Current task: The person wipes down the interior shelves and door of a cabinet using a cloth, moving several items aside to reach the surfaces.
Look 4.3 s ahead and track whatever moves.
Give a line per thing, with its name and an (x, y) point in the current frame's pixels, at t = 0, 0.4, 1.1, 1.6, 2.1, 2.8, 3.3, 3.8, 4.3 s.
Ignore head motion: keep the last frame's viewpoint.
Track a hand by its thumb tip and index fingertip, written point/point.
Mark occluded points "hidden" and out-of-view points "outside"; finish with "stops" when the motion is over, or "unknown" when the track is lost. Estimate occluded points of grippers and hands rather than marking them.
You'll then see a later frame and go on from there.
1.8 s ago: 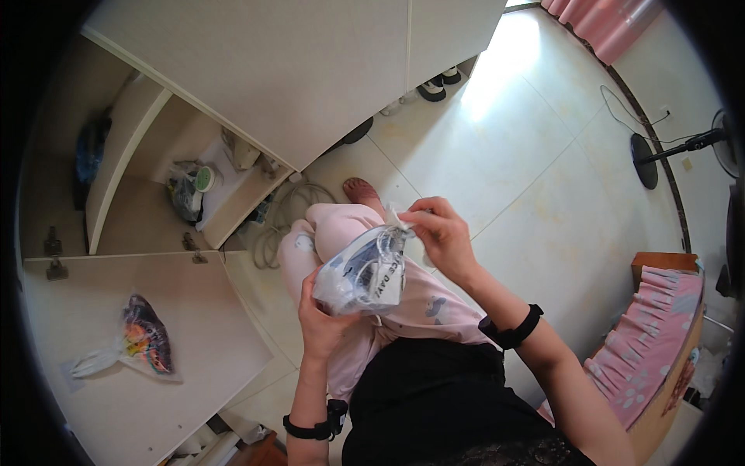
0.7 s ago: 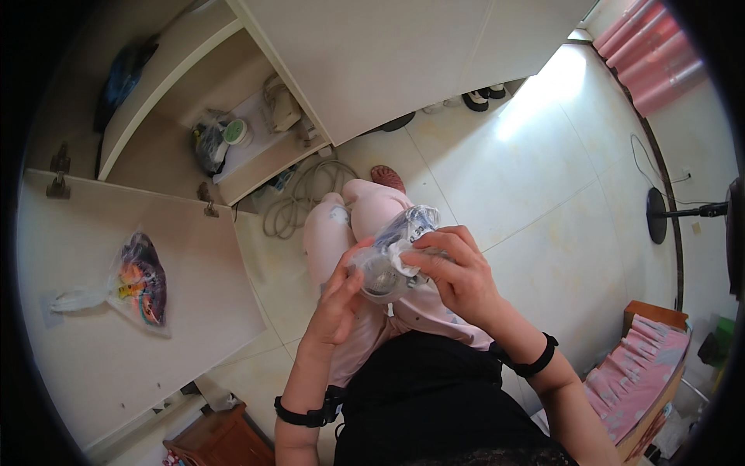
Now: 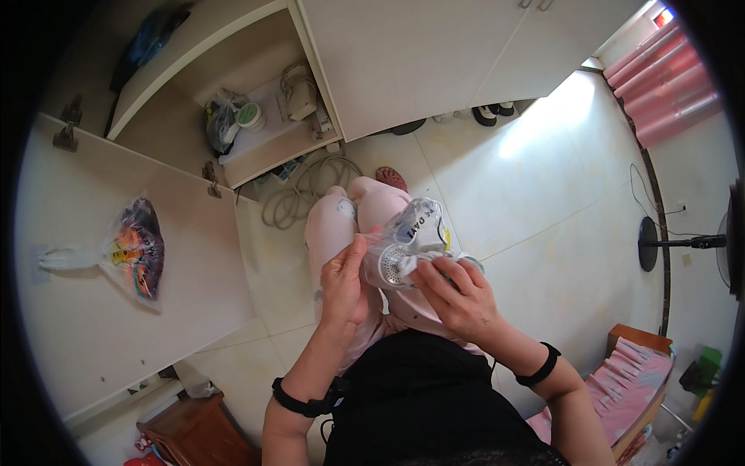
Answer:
clear plastic bag with small white appliance: (402, 248) (397, 241) (400, 247) (394, 236) (391, 236) (371, 241) (342, 224) (295, 139) (280, 94)
white wiping cloth: (410, 268) (392, 257) (377, 295) (397, 286) (406, 263) (394, 234) (409, 213) (343, 180) (307, 127)
left hand: (357, 236)/(376, 233) (351, 242)/(368, 238) (347, 251)/(366, 241) (338, 249)/(356, 240) (392, 275)/(368, 235) (338, 233)/(356, 231) (294, 210)/(314, 207) (268, 135)/(280, 133) (269, 97)/(266, 94)
right hand: (432, 296)/(418, 271) (425, 283)/(407, 254) (409, 310)/(383, 285) (414, 308)/(396, 289) (431, 262)/(415, 253) (411, 248)/(396, 238) (407, 208)/(397, 196) (290, 164)/(306, 154) (286, 98)/(297, 112)

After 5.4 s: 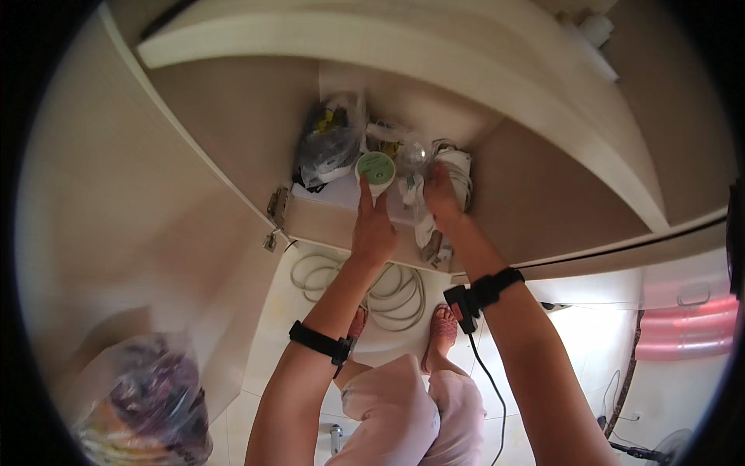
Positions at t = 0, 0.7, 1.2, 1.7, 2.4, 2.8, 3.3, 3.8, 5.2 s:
clear plastic bag with small white appliance: (404, 154) (476, 198) stops
white wiping cloth: (432, 239) (489, 314) (605, 130) (567, 60) (539, 55) (540, 52) (543, 55) (536, 48) (258, 27)
blue plastic bag with metal bottle: outside outside outside outside outside outside outside outside (232, 372)
left hand: (387, 228)/(385, 197) (485, 336)/(482, 295) (585, 187)/(607, 110) (580, 101)/(582, 82) (377, 2)/outside (386, 3)/outside outside (413, 36)/outside (282, 413)/(196, 334)
right hand: (417, 178)/(424, 162) (531, 325)/(519, 287) (606, 162)/(620, 132) (563, 134)/(560, 107) (550, 97)/(543, 72) (552, 95)/(548, 69) (552, 95)/(548, 72) (549, 93)/(544, 71) (310, 49)/(293, 10)

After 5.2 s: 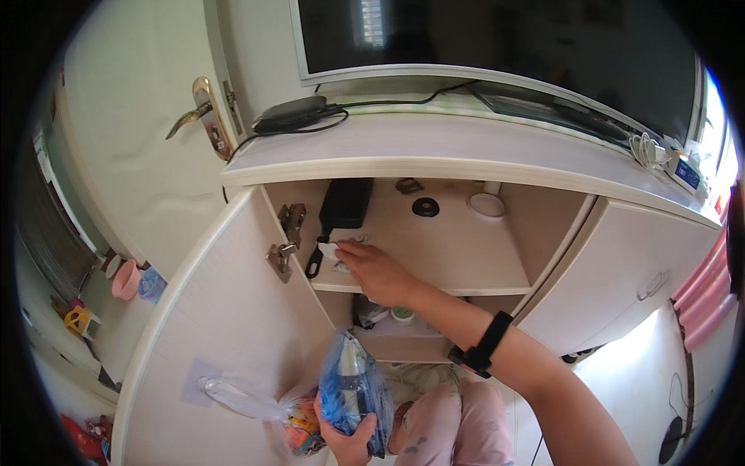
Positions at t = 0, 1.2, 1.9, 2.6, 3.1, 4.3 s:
white wiping cloth: (334, 253) (419, 233) (434, 321) (430, 248) (430, 249) (450, 223)
blue plastic bag with metal bottle: (353, 390) (404, 285) (411, 313) (362, 191) (375, 190) (360, 209)
left hand: (372, 413)/(329, 386) (388, 290)/(373, 266) (382, 303)/(386, 288) (346, 195)/(329, 172) (359, 203)/(341, 163) (467, 263)/(464, 237)
right hand: (361, 263)/(346, 241) (431, 255)/(423, 236) (461, 338)/(444, 327) (442, 250)/(441, 244) (441, 252)/(440, 242) (481, 241)/(474, 229)

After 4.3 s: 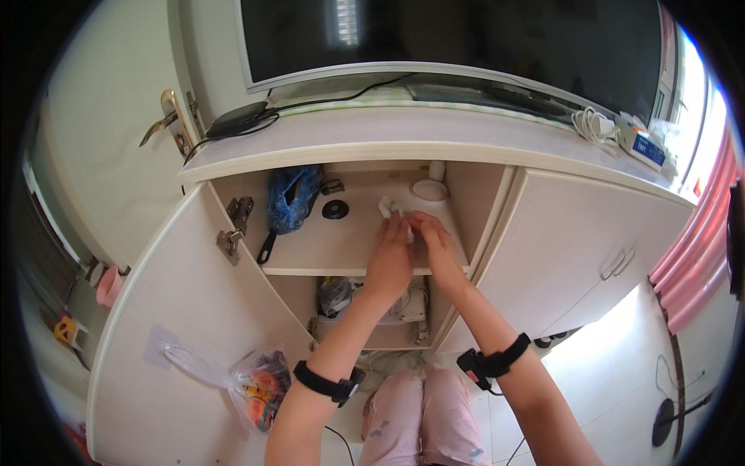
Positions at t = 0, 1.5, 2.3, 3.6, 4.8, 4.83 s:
white wiping cloth: (391, 212) (434, 201) hidden hidden (424, 277) (426, 283)
left hand: (410, 249)/(407, 224) (423, 204)/(431, 194) (422, 203)/(427, 196) (419, 193)/(436, 187) (401, 284)/(413, 264) (404, 289)/(416, 269)
right hand: (420, 227)/(415, 216) (416, 251)/(414, 238) (412, 255)/(413, 240) (406, 255)/(410, 242) (457, 319)/(450, 311) (458, 314)/(452, 306)

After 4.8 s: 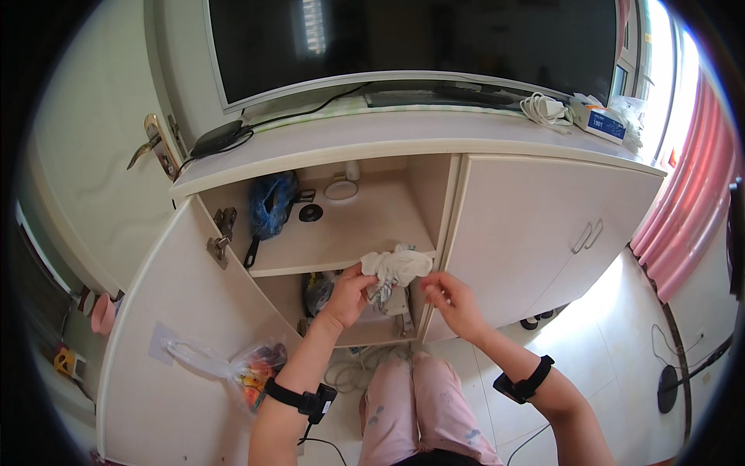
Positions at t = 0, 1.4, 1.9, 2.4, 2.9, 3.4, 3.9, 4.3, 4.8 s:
white wiping cloth: (396, 269) (413, 299) (252, 243) (314, 244) (399, 220) hidden hidden hidden (409, 205)
left hand: (375, 276)/(385, 257) (419, 310)/(410, 286) (284, 261)/(277, 247) (308, 275)/(310, 255) (397, 247)/(402, 236) (387, 196)/(393, 190) (374, 180)/(378, 175) (369, 181)/(374, 176) (400, 198)/(411, 193)
right hand: (429, 294)/(422, 288) (422, 290)/(418, 285) (397, 267)/(394, 252) (400, 263)/(391, 251) (426, 247)/(417, 233) (445, 161)/(446, 132) (443, 168)/(447, 130) stops

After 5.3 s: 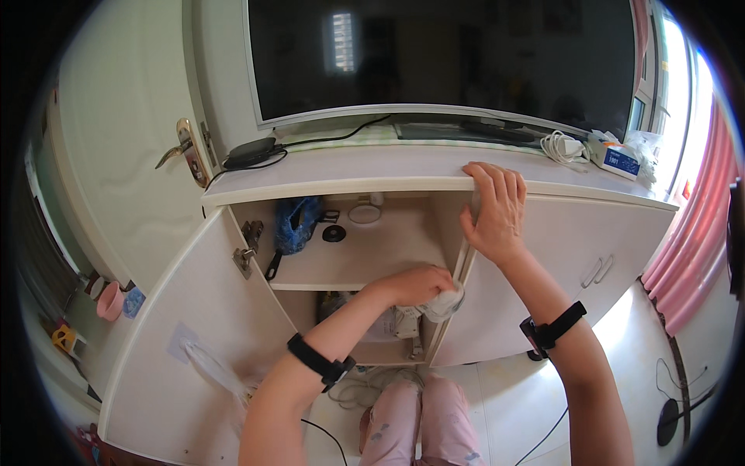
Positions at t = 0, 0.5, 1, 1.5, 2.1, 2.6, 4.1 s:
white wiping cloth: (440, 303) (426, 265) (417, 221) (423, 225) (430, 231) (412, 274) (387, 221)
left hand: (435, 290)/(450, 287) (414, 275)/(416, 259) (420, 236)/(424, 221) (404, 208)/(406, 197) (438, 253)/(443, 244) (413, 296)/(421, 285) (357, 260)/(344, 238)
right hand: (471, 204)/(471, 168) (473, 203)/(472, 166) (476, 205)/(472, 168) (475, 205)/(471, 168) (471, 203)/(475, 167) (464, 267)/(456, 238) (391, 235)/(384, 218)

